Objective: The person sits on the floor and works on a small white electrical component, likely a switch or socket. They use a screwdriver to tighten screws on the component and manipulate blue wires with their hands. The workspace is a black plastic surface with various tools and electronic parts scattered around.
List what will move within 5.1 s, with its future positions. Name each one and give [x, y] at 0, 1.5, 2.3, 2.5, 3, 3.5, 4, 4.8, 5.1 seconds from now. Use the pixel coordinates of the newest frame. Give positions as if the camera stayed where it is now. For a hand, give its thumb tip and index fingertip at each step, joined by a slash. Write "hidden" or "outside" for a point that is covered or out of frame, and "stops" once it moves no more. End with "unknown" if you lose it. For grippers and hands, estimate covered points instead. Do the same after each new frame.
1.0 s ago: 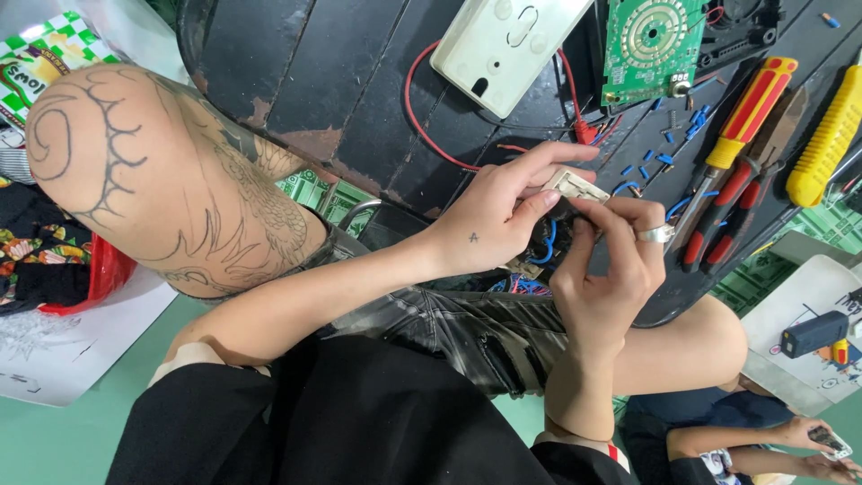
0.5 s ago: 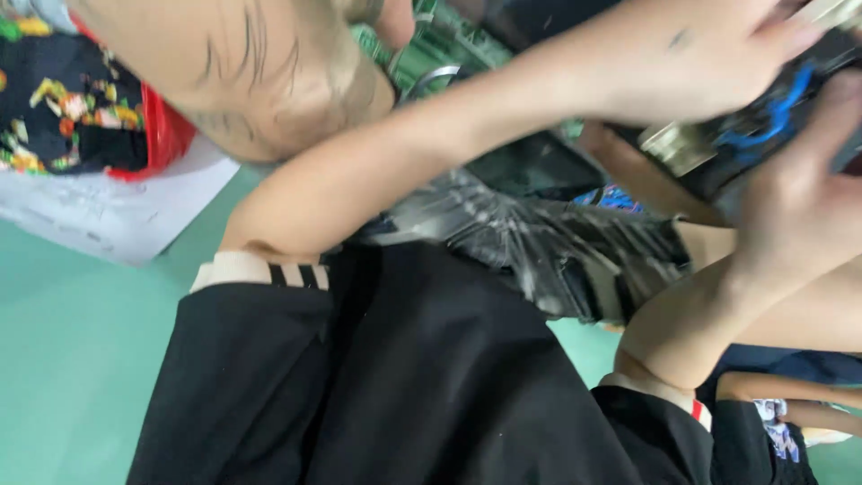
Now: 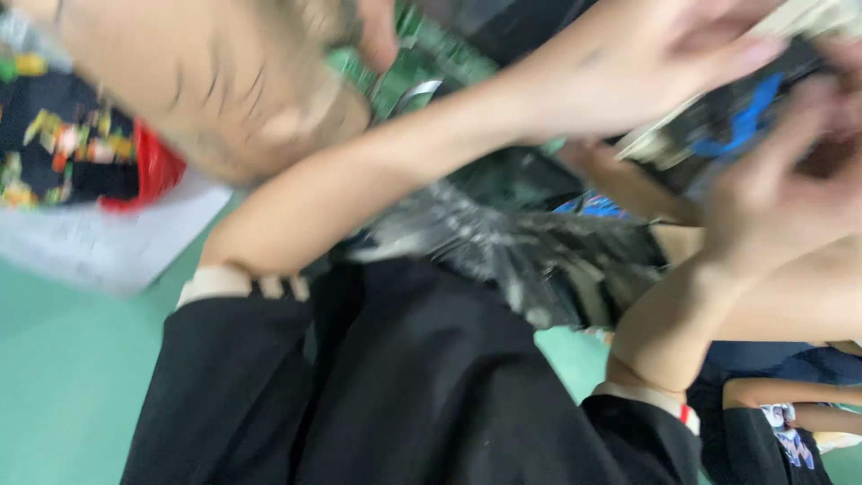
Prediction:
white switch plate with blue wires: [748, 88] outside outside outside outside [842, 39] [824, 61] [855, 68] outside
right hand: [829, 87]/[812, 75] outside/[861, 130] outside/[861, 133] outside outside outside outside outside outside

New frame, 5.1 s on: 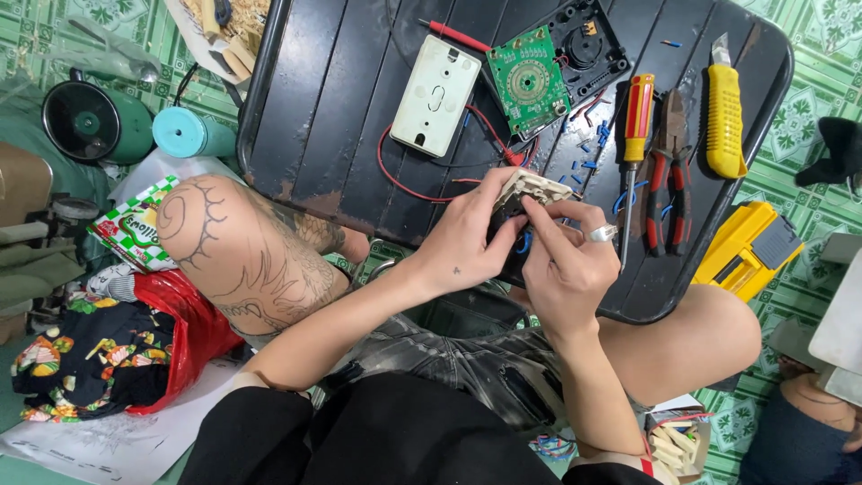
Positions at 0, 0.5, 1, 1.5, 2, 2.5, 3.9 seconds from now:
white switch plate with blue wires: [528, 209] [528, 213] [531, 216] [526, 228] [519, 221] [525, 241] [506, 233]
left hand: [519, 218]/[530, 173] [516, 223]/[528, 176] [519, 232]/[545, 169] [507, 203]/[545, 174] [505, 186]/[541, 174] [492, 211]/[546, 207] [499, 196]/[518, 187]
right hand: [549, 213]/[530, 199] [530, 225]/[546, 210] [542, 222]/[543, 212] [550, 218]/[540, 211] [542, 221]/[539, 212] [514, 265]/[532, 265] [543, 224]/[543, 200]

